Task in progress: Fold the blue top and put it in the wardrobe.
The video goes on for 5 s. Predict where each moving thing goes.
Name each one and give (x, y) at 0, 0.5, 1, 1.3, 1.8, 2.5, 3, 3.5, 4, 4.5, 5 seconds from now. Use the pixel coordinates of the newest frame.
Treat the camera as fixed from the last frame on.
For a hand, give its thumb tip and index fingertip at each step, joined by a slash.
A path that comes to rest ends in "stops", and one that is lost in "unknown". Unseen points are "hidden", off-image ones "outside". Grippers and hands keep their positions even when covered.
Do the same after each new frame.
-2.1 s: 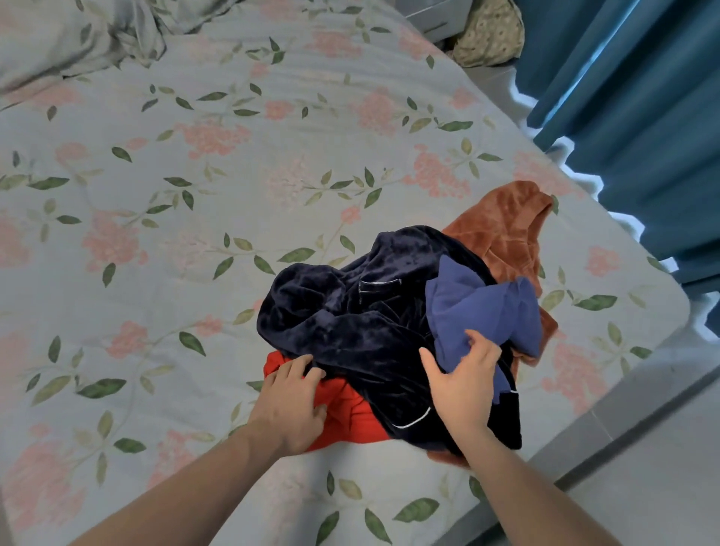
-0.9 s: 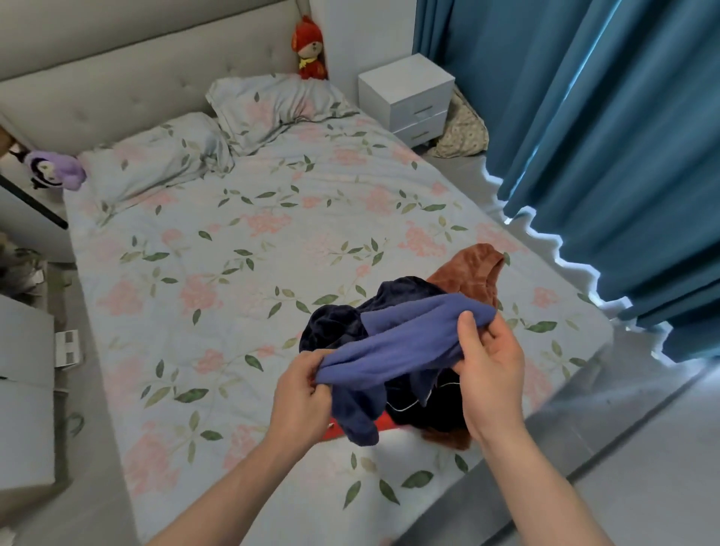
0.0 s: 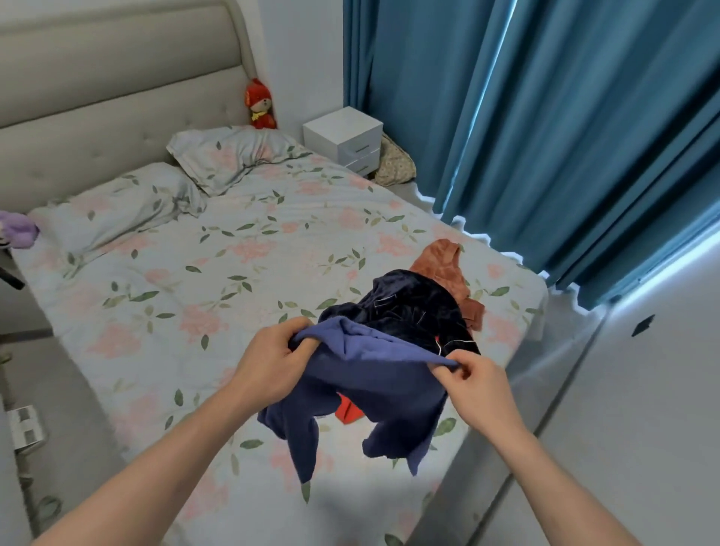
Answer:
blue garment (trousers): (366, 377) (317, 388) (119, 531) outside outside outside outside outside outside outside outside
left hand: (309, 336)/(307, 355) (237, 350)/(247, 375) (136, 435)/(146, 471) (31, 460)/(47, 486) outside outside outside outside outside outside (108, 399)/(125, 414)
right hand: (433, 366)/(450, 386) (412, 386)/(387, 379) outside outside outside outside outside outside outside outside (265, 532)/(260, 545)

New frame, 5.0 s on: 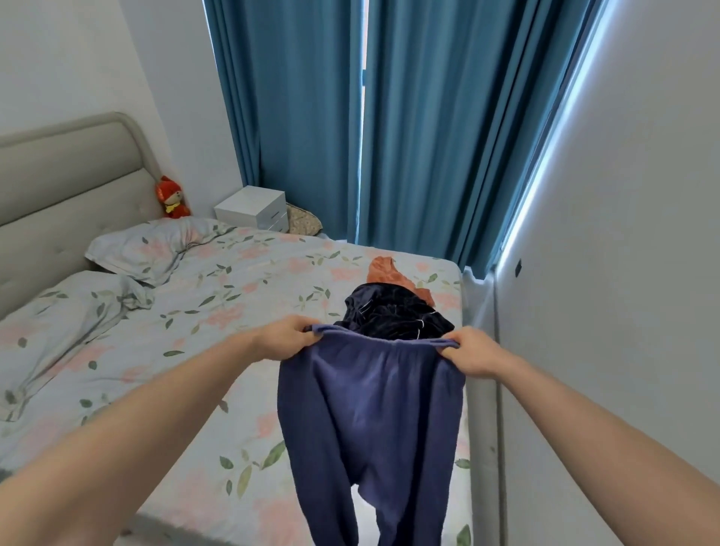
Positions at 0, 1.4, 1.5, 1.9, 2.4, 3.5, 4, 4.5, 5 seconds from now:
blue garment (trousers): (371, 428) (367, 455) (365, 466) (363, 481) (365, 477) (400, 472) (398, 467) (412, 452) (408, 457)
left hand: (320, 332)/(329, 342) (305, 513)/(313, 518) (307, 534)/(312, 540) outside outside outside (383, 453)/(376, 457) (406, 441)/(403, 448) (391, 431)/(388, 428)
right hand: (444, 349)/(443, 362) (413, 528)/(402, 534) outside outside outside outside (402, 496)/(407, 494) (424, 491)/(423, 497) (434, 491)/(445, 484)

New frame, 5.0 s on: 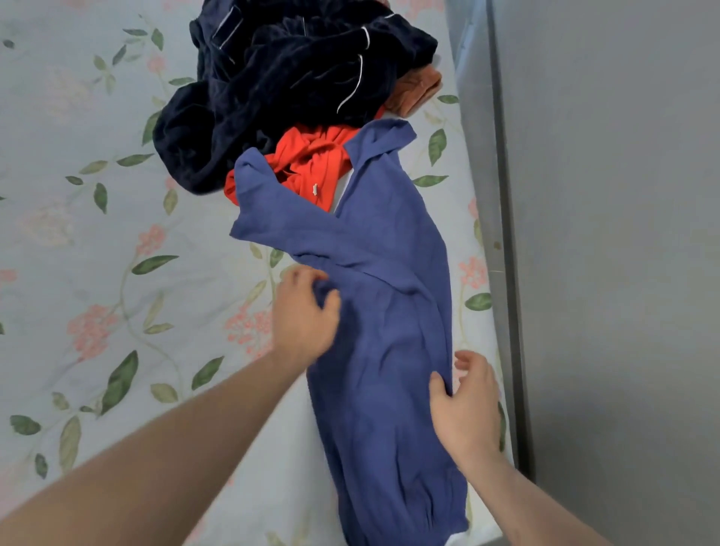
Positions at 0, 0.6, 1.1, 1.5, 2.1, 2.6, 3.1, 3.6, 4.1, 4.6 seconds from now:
blue garment (trousers): (377, 326) (363, 309) (370, 285) (368, 287) (376, 277) (377, 277) (370, 268) (375, 331) (383, 414) (384, 426)
left hand: (332, 290)/(327, 284) (308, 276)/(228, 246) (304, 283)/(231, 243) (302, 283)/(231, 242) (302, 280)/(229, 241) (303, 278)/(227, 240) (302, 284)/(223, 243) (295, 247)/(268, 206) (340, 282)/(352, 269) (366, 523)/(376, 508)
right hand: (435, 374)/(454, 356) (323, 254)/(327, 228) (416, 200)/(416, 210) (362, 225)/(361, 204) (402, 134)/(421, 141) (375, 127)/(391, 138) (372, 116)/(367, 111) (387, 172)/(384, 177) (446, 269)/(437, 273) (469, 534)/(448, 541)

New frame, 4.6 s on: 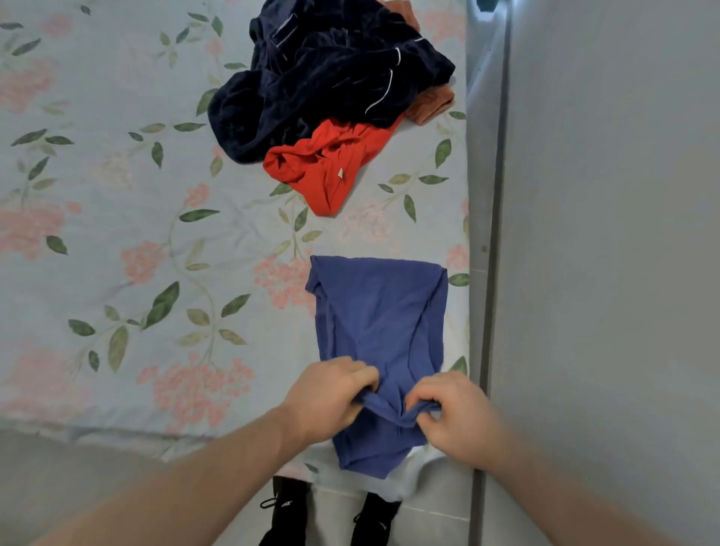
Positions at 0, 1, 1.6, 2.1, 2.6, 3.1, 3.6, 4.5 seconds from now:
blue garment (trousers): (377, 343) (378, 350) (381, 360) (381, 365) (381, 361) (380, 361) (385, 304) (382, 334)
left hand: (357, 402)/(365, 395) (381, 401)/(367, 405) (382, 407)/(362, 405) (336, 404)/(332, 415) (355, 371)/(354, 361) (355, 299)/(342, 267) (344, 225)/(342, 221) (341, 382)/(348, 364)
right hand: (427, 416)/(412, 418) (420, 373)/(415, 359) (414, 422)/(422, 412) (414, 426)/(411, 430) (416, 371)/(433, 345) (413, 299)/(425, 268) (434, 231)/(429, 235) (421, 389)/(413, 375)

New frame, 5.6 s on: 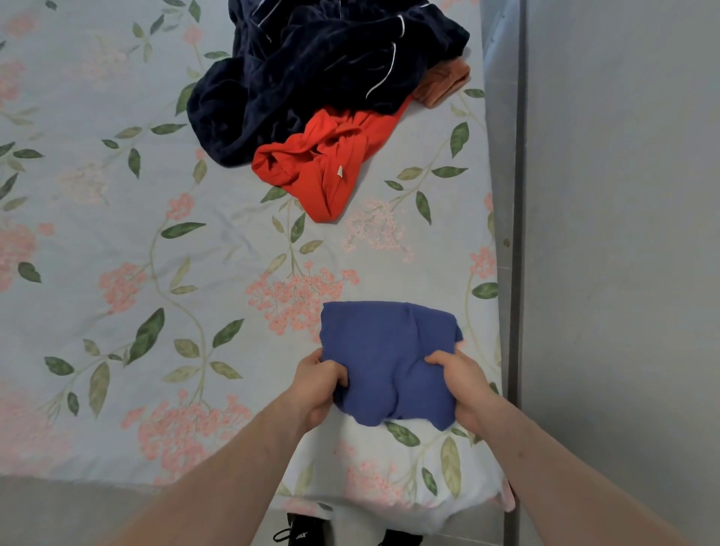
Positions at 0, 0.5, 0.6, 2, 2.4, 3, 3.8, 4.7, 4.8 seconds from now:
blue garment (trousers): (390, 360) (388, 365) (387, 363) (314, 479) hidden hidden hidden hidden hidden
left hand: (343, 384)/(349, 366) (342, 378)/(334, 385) (359, 386)/(339, 386) (216, 469)/(190, 386) unknown
right hand: (425, 361)/(427, 347) (436, 381)/(456, 381) (422, 384)/(440, 382) (395, 418)/(392, 385) unknown

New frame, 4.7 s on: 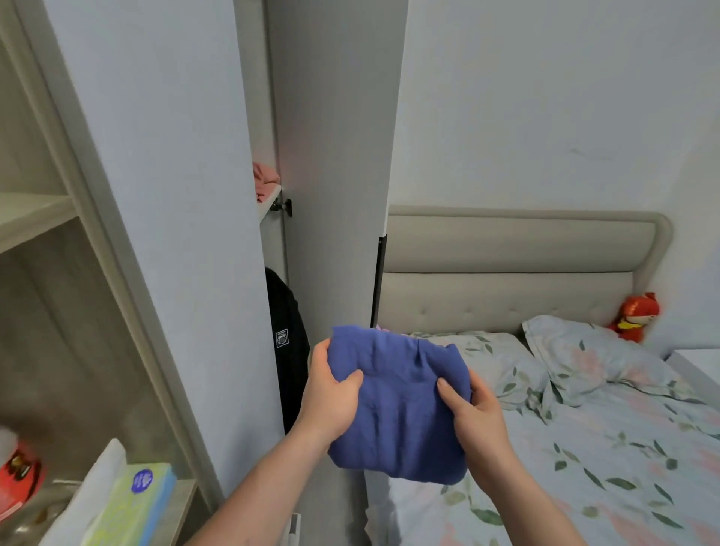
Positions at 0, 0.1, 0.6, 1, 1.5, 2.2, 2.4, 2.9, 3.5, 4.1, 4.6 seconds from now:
blue garment (trousers): (398, 403) (401, 375) (378, 280) (348, 224) (320, 178) (265, 145) (261, 151) (250, 193) (228, 194) (217, 197) (216, 195)
left hand: (353, 373)/(346, 342) (359, 347)/(351, 319) (346, 262)/(335, 241) (321, 208)/(311, 189) (291, 170)/(279, 151) (244, 135)/(223, 111) (242, 137)/(217, 90) (257, 183)/(236, 162) (248, 204)/(228, 195) (262, 205)/(227, 196) (267, 200)/(224, 194)
right hand: (438, 381)/(441, 360) (438, 355)/(439, 337) (404, 265)/(405, 252) (371, 215)/(371, 205) (339, 165)/(337, 157) (271, 128)/(268, 121) (254, 133)/(247, 124) (226, 179)/(215, 173) (247, 190)/(224, 174) (235, 203)/(214, 189) (244, 206)/(220, 193)

